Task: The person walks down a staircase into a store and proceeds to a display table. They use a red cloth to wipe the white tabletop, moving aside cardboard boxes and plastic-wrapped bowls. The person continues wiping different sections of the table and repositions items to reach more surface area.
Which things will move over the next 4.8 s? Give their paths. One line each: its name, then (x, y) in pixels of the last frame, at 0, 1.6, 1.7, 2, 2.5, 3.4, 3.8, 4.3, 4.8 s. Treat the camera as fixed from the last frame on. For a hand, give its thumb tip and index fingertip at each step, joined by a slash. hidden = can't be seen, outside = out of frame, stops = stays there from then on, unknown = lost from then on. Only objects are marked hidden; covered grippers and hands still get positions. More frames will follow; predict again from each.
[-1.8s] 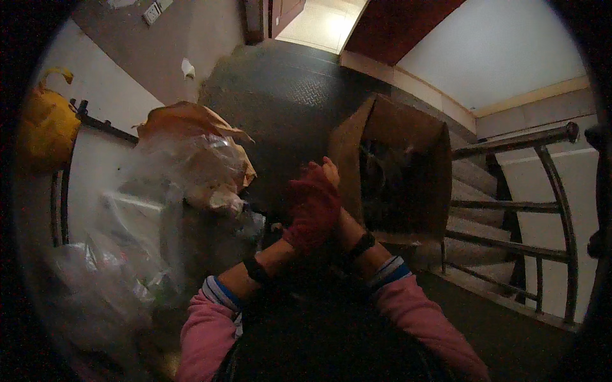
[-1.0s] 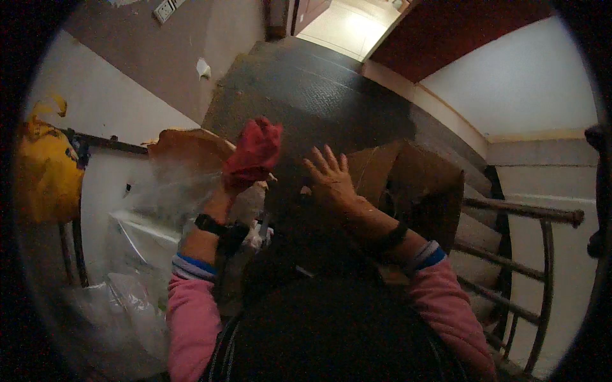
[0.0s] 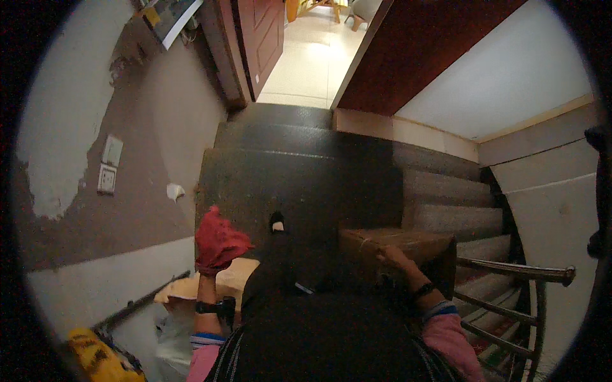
red cloth: (219, 242) (194, 111) (193, 107) (196, 84) (203, 96) (241, 53) (236, 64) (257, 45) (266, 44)
left hand: (241, 241)/(236, 219) (210, 118)/(207, 114) (209, 113)/(206, 109) (208, 92)/(204, 91) (216, 102)/(219, 100) (250, 58)/(252, 55) (244, 69)/(246, 67) (264, 52)/(266, 52) (275, 50)/(275, 48)
right hand: (376, 257)/(374, 249) (327, 168)/(328, 166) (326, 168)/(327, 167) (317, 178)/(319, 178) (327, 160)/(330, 162) (291, 163)/(292, 165) (323, 124)/(324, 127) (357, 71)/(365, 68) (361, 63)/(373, 62)

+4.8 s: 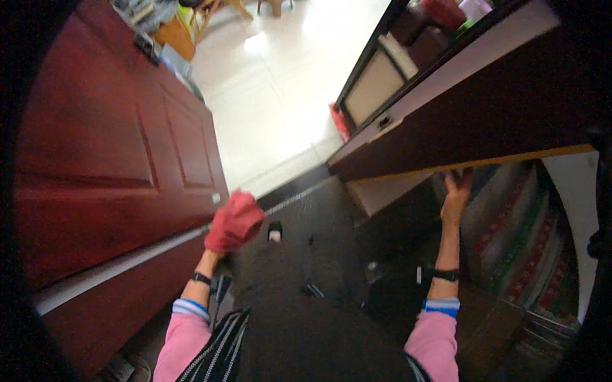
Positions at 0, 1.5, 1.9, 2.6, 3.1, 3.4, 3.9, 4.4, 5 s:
red cloth: (234, 223) (253, 125) (242, 78) (301, 20) outside outside outside outside outside
left hand: (261, 223)/(254, 214) (267, 128)/(263, 124) (255, 79)/(262, 72) (314, 23)/(321, 20) outside outside outside outside outside
right hand: (447, 176)/(463, 162) (335, 188)/(333, 186) (274, 92)/(270, 95) (284, 33)/(284, 29) (311, 14)/(309, 14) (343, 7)/(341, 11) outside outside outside

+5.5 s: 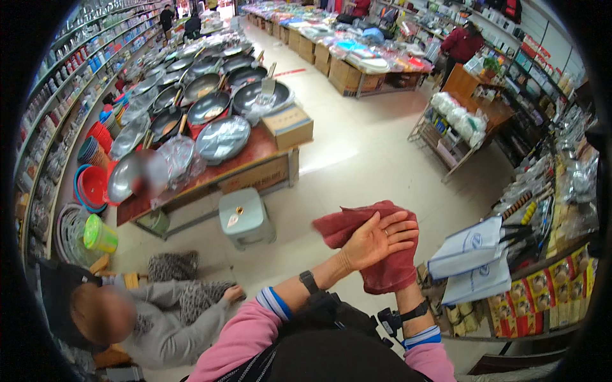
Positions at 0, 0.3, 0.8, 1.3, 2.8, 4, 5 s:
red cloth: (381, 248) (370, 191) (389, 126) (352, 82) (298, 73) hidden (280, 22)
left hand: (377, 210)/(406, 214) (380, 134)/(405, 133) (395, 117)/(400, 103) (365, 84)/(363, 78) (299, 72)/(295, 75) (271, 52)/(270, 54) (269, 20)/(268, 21)
right hand: (383, 215)/(406, 214) (359, 186)/(369, 165) (379, 127)/(376, 117) (355, 74)/(351, 71) outside outside (281, 21)/(281, 23)

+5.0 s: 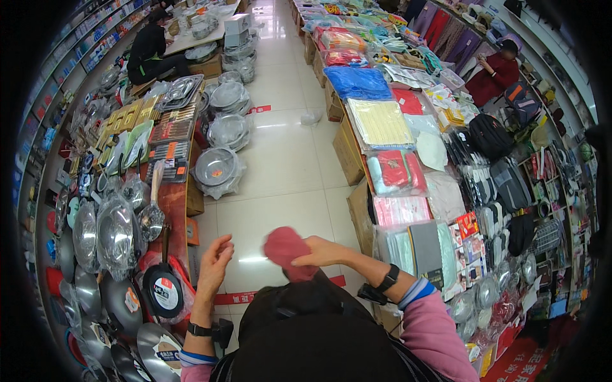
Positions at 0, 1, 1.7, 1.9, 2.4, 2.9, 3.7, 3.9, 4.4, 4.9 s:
red cloth: (289, 252) (314, 110) (327, 48) (328, 42) (330, 47) (312, 37) (268, 22) (262, 23) (254, 17) (256, 7)
left hand: (230, 248)/(230, 237) (228, 131)/(230, 133) (231, 96)/(233, 99) (239, 77)/(239, 80) (246, 79)/(246, 83) (239, 81)/(239, 85) (277, 23)/(279, 21) (268, 22)/(267, 23) (258, 18)/(258, 16) (261, 8)/(259, 6)
right hand: (294, 265)/(293, 258) (317, 105)/(318, 109) (334, 40)/(335, 42) (333, 35)/(334, 37) (336, 40)/(337, 42) (318, 31)/(320, 34) (276, 11)/(274, 12) (284, 13)/(282, 14) (283, 5)/(282, 7) (284, 2)/(283, 4)

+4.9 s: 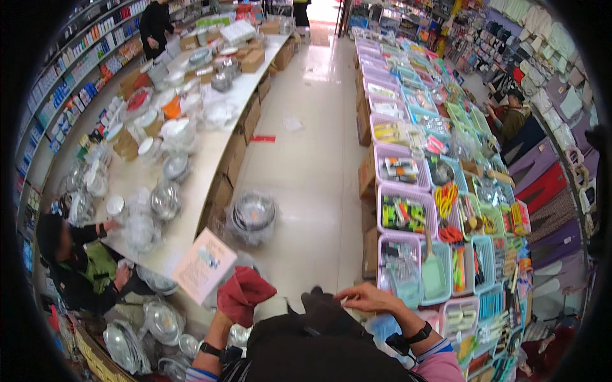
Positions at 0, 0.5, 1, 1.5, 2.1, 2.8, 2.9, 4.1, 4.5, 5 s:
red cloth: (243, 294) (251, 217) (265, 133) (263, 84) (317, 44) (318, 36) (318, 39) (316, 34) (314, 29) (313, 27)
left hand: (258, 302)/(254, 281) (265, 223)/(269, 205) (271, 139)/(269, 131) (273, 88)/(272, 84) (271, 68)/(270, 71) (274, 54)/(273, 57) (275, 53)/(274, 57) (276, 47)/(275, 50) (282, 39)/(281, 42) (280, 38)/(278, 41)
right hand: (343, 306)/(335, 298) (337, 215)/(328, 215) (334, 138)/(328, 141) (308, 79)/(305, 85) (315, 42)/(311, 45) (316, 38)/(315, 37) (318, 41)/(317, 40) (318, 32)/(316, 33) (315, 27)/(313, 28) (313, 26)/(311, 28)

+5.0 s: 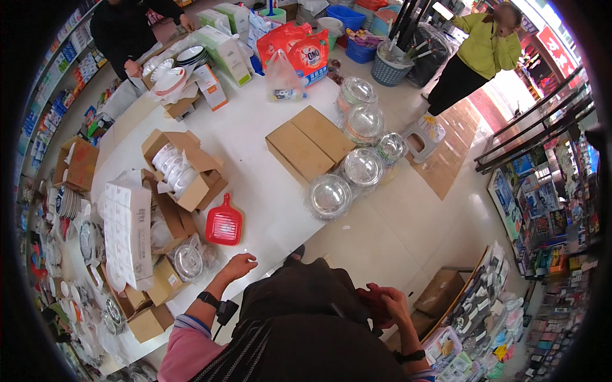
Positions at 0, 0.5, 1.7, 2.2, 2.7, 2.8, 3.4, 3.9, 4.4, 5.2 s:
red cloth: (376, 305) (390, 272) (388, 201) (290, 191) (268, 215) (265, 214) (257, 222) (255, 222) (267, 220) (252, 221)
left hand: (257, 264)/(255, 259) (277, 222)/(274, 213) (288, 216)/(287, 212) (283, 186)/(294, 186) (264, 213)/(268, 210) (263, 215)/(265, 210) (254, 223)/(246, 215) (252, 227)/(246, 219) (259, 235)/(255, 224) (249, 227)/(247, 219)
right hand: (382, 297)/(378, 290) (399, 269)/(394, 261) (387, 192)/(381, 187) (384, 191)/(376, 177) (407, 261)/(403, 259) (407, 251)/(404, 245) (398, 243)/(395, 236) (398, 243)/(395, 237) (398, 243)/(394, 237) (400, 237)/(395, 232)

